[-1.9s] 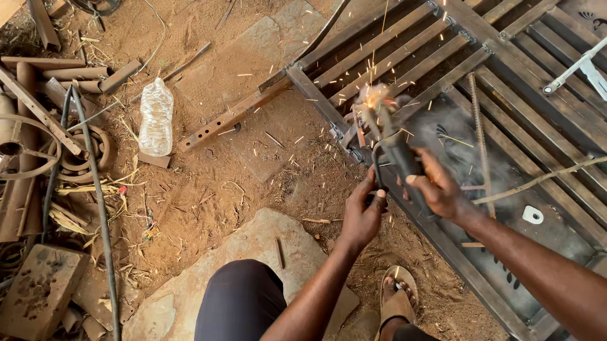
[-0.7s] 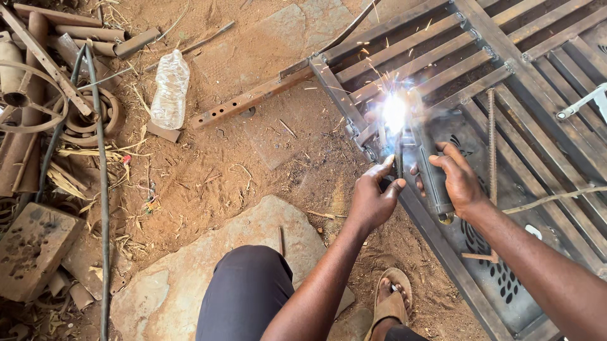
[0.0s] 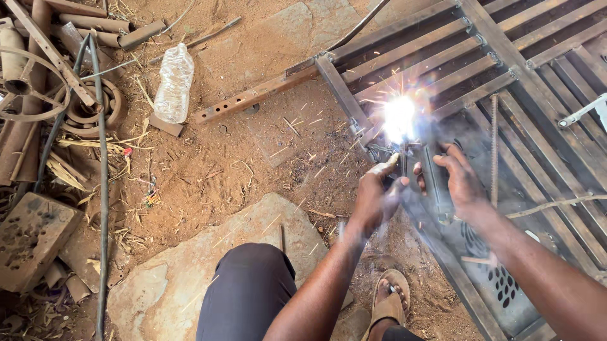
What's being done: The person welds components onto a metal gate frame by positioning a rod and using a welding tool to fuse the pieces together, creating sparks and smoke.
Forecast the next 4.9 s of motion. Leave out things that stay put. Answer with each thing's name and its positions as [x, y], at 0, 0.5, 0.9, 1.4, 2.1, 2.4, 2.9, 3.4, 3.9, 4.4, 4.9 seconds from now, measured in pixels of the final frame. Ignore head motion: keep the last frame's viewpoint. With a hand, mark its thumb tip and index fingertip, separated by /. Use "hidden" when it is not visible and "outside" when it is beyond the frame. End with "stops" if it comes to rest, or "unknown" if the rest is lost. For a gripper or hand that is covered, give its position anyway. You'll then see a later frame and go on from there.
welding electrode holder with cable: [429, 161] [428, 163] [428, 163] [414, 154] [405, 159] [409, 159] [410, 160] [414, 160] [391, 210] [369, 226] [387, 205]
left hand: [407, 179]/[397, 156] [401, 182]/[397, 156] [405, 181]/[401, 165] [392, 186]/[386, 161] [388, 191]/[383, 168] [388, 193]/[380, 167] [391, 193]/[380, 167] [393, 195]/[390, 172] [394, 232]/[390, 234] [372, 264]/[358, 274] [352, 282]/[339, 285]
right hand: [439, 158]/[429, 149] [439, 160]/[431, 153] [439, 156]/[429, 144] [419, 163]/[418, 154] [405, 174]/[418, 158] [408, 173]/[422, 158] [410, 175]/[418, 162] [421, 182]/[422, 163] [383, 217]/[382, 217] [374, 250]/[381, 221] [385, 225]/[395, 202]

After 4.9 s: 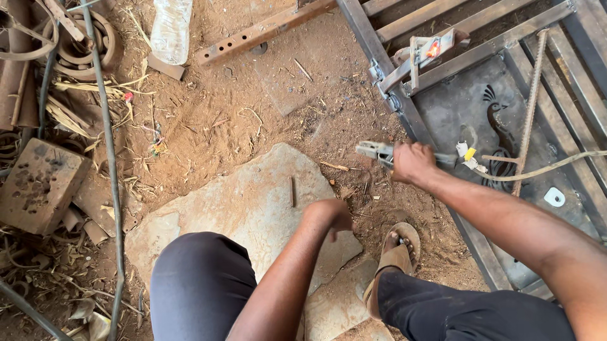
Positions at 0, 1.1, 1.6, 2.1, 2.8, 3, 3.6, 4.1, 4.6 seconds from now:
welding electrode holder with cable: [396, 154] [494, 185] [509, 210] [482, 231] [456, 199] [456, 202] [459, 201] [459, 202] [440, 204]
left hand: [355, 229]/[342, 231] [466, 205]/[458, 193] [494, 223]/[488, 209] [470, 260]/[476, 230] [450, 236]/[452, 207] [451, 236]/[452, 209] [453, 239]/[452, 211] [453, 237]/[453, 217] [436, 236]/[434, 211]
right hand: [392, 174]/[405, 151] [492, 178]/[479, 184] [508, 204]/[490, 215] [600, 287]/[595, 279] [595, 254]/outside outside outside [584, 339]/outside outside

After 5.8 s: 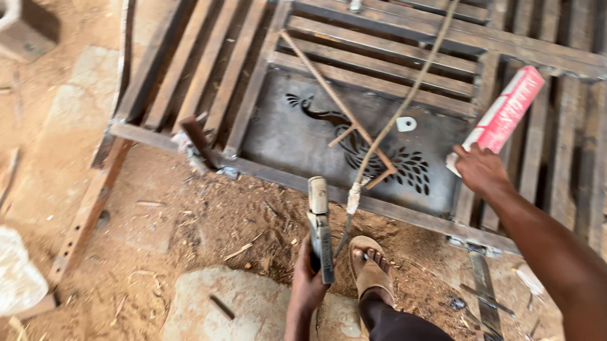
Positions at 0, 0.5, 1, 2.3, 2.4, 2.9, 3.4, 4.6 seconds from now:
welding electrode holder with cable: [320, 229] [327, 225] [254, 262] [293, 220] [296, 210] [298, 210] [295, 213] [243, 282]
long welding electrode rod: hidden [409, 198] [369, 217] [259, 297] [260, 297] [149, 295] [148, 287] [149, 184]
red Weldex electrode box with torn end: [503, 116] [456, 171] stops
left hand: [334, 260]/[313, 231] [345, 256]/[330, 232] [295, 288]/[274, 223] [301, 256]/[286, 242] [291, 253]/[287, 240] [115, 333]/[124, 314] [112, 313]/[123, 299] [242, 317]/[260, 272]
right hand: [468, 171]/[465, 167] [380, 225]/[380, 220] [408, 249]/[400, 240] [300, 250]/[294, 214] [296, 246]/[292, 210] [309, 232]/[285, 206] [307, 244]/[288, 220] outside/[239, 287]

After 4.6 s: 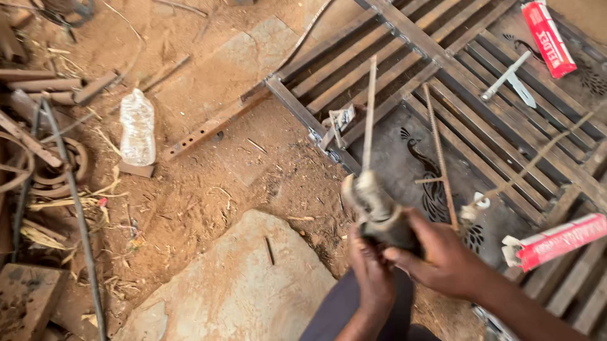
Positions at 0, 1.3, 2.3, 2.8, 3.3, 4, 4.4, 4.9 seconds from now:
welding electrode holder with cable: [381, 216] [362, 244] stops
long welding electrode rod: [370, 116] [345, 156] [343, 163] [344, 160] [343, 161] [345, 164] [344, 170] [344, 169]
left hand: [359, 241]/[375, 223] [347, 271]/[370, 264] [343, 273]/[362, 253] [345, 268]/[374, 275] [341, 267]/[373, 260] [347, 268]/[375, 272] [346, 271]/[371, 262] [347, 267]/[376, 268]
right hand: [386, 254]/[385, 215] [362, 275]/[369, 235] [363, 278]/[373, 244] [363, 275]/[371, 241] [365, 277]/[375, 238] [365, 273]/[372, 239] stops

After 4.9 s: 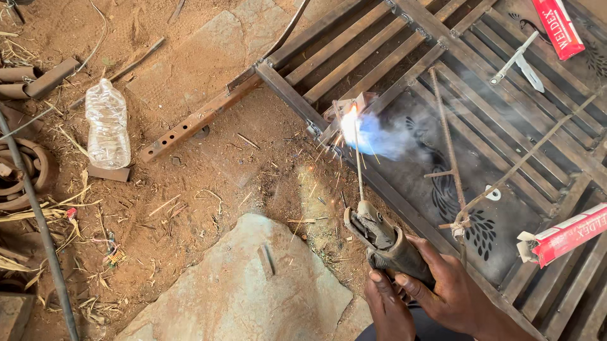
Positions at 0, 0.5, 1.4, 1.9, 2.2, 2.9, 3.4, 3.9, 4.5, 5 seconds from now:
welding electrode holder with cable: [387, 245] [391, 246] [390, 242] [389, 241] [389, 240] [391, 241] [389, 240] [388, 238] [385, 234] [384, 232]
right hand: [398, 277]/[394, 238] [402, 280]/[404, 240] [401, 275]/[403, 238] [399, 273]/[399, 235] [398, 273]/[396, 233] [403, 275]/[403, 241] [399, 272]/[397, 234] [398, 269]/[398, 233] [395, 263]/[396, 231] [391, 261]/[394, 229]

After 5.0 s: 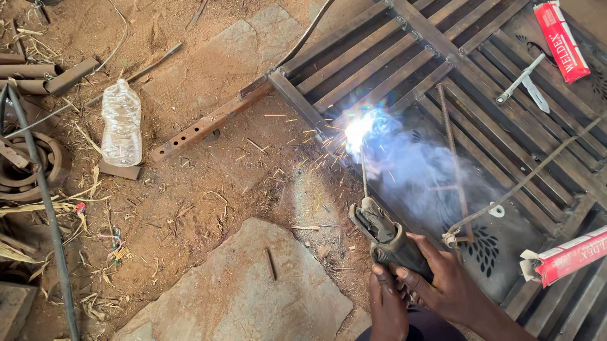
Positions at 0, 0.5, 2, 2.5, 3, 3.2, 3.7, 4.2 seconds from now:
left hand: [374, 266]/[399, 270] [378, 266]/[404, 274] [377, 260]/[401, 265] [378, 260]/[404, 263] [377, 262]/[399, 266] [391, 269]/[393, 261] [376, 259]/[399, 258] [376, 258]/[404, 265]
right hand: [396, 270]/[399, 238] [398, 270]/[399, 235] [399, 267]/[402, 228] [401, 270]/[405, 232] [400, 267]/[400, 231] stops

